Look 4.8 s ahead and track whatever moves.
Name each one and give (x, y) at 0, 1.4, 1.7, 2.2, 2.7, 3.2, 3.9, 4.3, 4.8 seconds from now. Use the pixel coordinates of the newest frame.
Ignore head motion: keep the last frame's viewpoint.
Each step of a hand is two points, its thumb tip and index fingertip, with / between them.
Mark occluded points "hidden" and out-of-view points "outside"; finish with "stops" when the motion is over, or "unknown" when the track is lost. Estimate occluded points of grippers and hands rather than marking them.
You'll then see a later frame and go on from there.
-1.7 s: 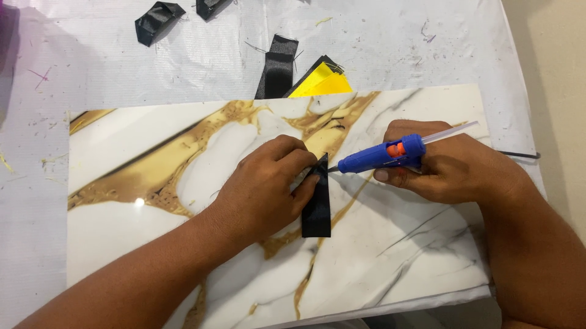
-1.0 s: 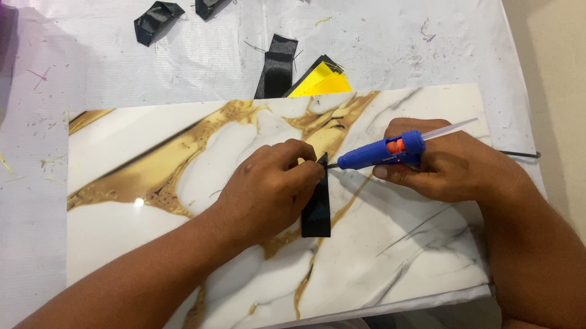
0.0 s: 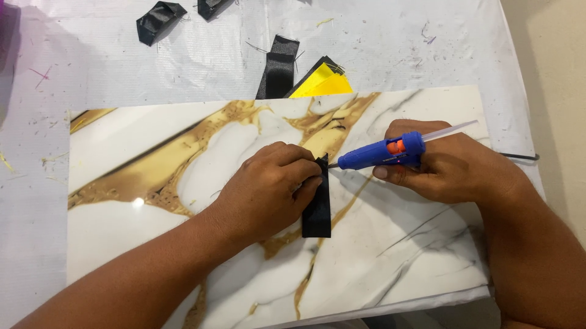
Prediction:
blue hot glue gun: (389, 152) (390, 157) (389, 156) (390, 150) (418, 132) (419, 122) (415, 124) stops
right hand: (381, 175)/(398, 167) (381, 178)/(400, 171) (384, 178)/(394, 168) (380, 173)/(402, 165) (404, 159)/(408, 160) (407, 147)/(394, 142) (405, 148)/(393, 136) (402, 151)/(393, 142) (402, 151)/(393, 141)

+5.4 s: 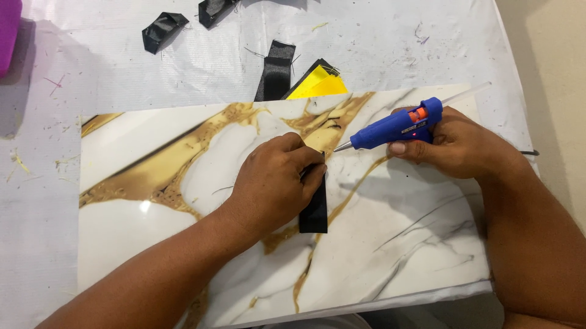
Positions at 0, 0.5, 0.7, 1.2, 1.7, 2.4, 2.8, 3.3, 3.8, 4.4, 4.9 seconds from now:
left hand: (320, 166)/(320, 165) (322, 165)/(314, 170) (321, 163)/(310, 171) (322, 162)/(307, 173) (321, 163)/(311, 170) (329, 181)/(326, 156) (347, 210)/(324, 158) (353, 225)/(318, 161) (356, 232)/(318, 163) (336, 207)/(325, 157) (311, 177)/(315, 170)
right hand: (395, 149)/(391, 141) (395, 147)/(391, 142) (397, 146)/(390, 139) (396, 139)/(388, 137) (395, 138)/(385, 137) (395, 139)/(385, 137) (395, 142)/(383, 141) (395, 139)/(378, 138) (395, 139)/(376, 137) (396, 139)/(385, 138) (394, 143)/(385, 144)

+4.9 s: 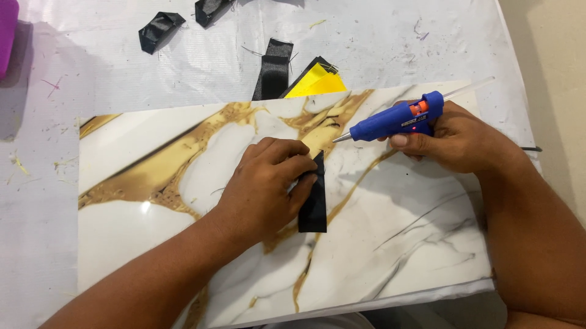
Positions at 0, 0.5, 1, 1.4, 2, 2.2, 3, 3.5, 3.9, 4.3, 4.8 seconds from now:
blue hot glue gun: (404, 116) (393, 147) (385, 153) stops
right hand: (393, 142)/(384, 143) (386, 173)/(388, 166) (377, 177)/(390, 168) (377, 178)/(393, 168) (376, 177)/(390, 168) (376, 176)/(388, 168) (374, 177)/(387, 168) (375, 177)/(385, 166) (374, 177)/(388, 167) stops

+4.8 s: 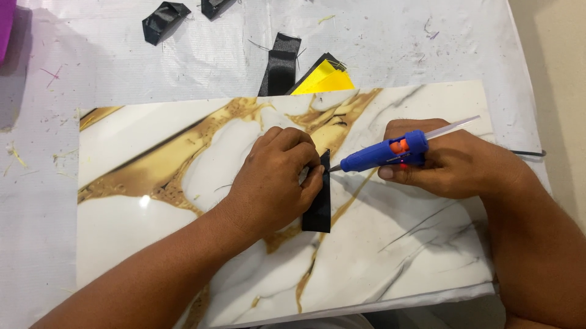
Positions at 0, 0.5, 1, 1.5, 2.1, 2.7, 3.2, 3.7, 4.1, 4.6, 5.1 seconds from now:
blue hot glue gun: (391, 151) (389, 153) (389, 153) (391, 152) (389, 154) (396, 146) (389, 152) (390, 152) (395, 145) (418, 120) (415, 121)
left hand: (318, 170)/(315, 168) (318, 169)/(316, 168) (317, 168)/(315, 168) (318, 169)/(315, 169) (318, 169)/(315, 169) (318, 169)/(315, 167) (318, 169)/(315, 168) (318, 170)/(315, 168) (318, 169)/(315, 168) (319, 176)/(327, 175) (313, 177)/(312, 185)
right hand: (382, 175)/(397, 167) (381, 175)/(395, 168) (381, 176)/(395, 168) (382, 176)/(401, 169) (380, 178)/(397, 170) (389, 171)/(394, 165) (382, 177)/(398, 168) (382, 177)/(395, 167) (387, 170)/(396, 165) (407, 143)/(412, 153) (405, 146)/(412, 154)

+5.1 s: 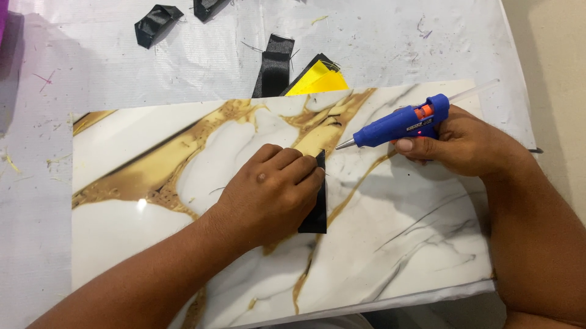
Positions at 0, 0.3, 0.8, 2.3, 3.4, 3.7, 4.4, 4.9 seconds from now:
blue hot glue gun: (408, 121) (408, 122) (401, 129) (385, 148) stops
left hand: (308, 178)/(306, 186) (308, 184)/(311, 183) (309, 190)/(310, 182) (319, 193)/(308, 177) stops
right hand: (400, 146)/(407, 153) (401, 147)/(406, 157) (395, 156)/(388, 151) (377, 170)/(390, 161) (379, 170)/(389, 165) (377, 171)/(392, 165) stops

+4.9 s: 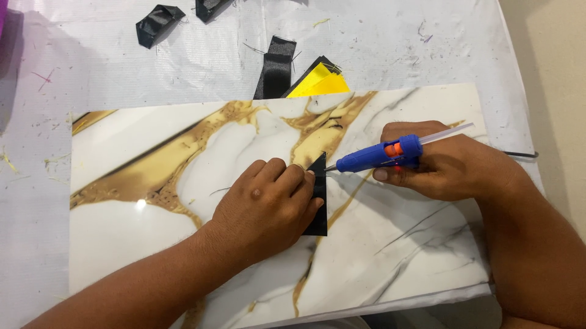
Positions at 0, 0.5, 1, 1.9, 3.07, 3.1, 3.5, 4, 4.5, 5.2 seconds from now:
blue hot glue gun: (386, 154) (386, 155) (386, 157) (431, 109) (400, 99) (400, 99) (404, 97) stops
left hand: (319, 196)/(306, 181) (319, 198)/(306, 181) (319, 196)/(308, 180) (300, 165)/(300, 160) (313, 177)/(319, 160) (313, 177)/(321, 159) (307, 179)/(322, 149) (308, 178)/(321, 149) (313, 174)/(323, 161) (301, 182)/(311, 175)
right hand: (378, 176)/(394, 169) (379, 177)/(394, 170) (380, 179)/(396, 170) (408, 134)/(399, 117) (415, 72)/(434, 89) (416, 72)/(435, 88) (345, 159)/(338, 136) (331, 162)/(328, 153) (328, 165)/(329, 166) (340, 168)/(331, 168)

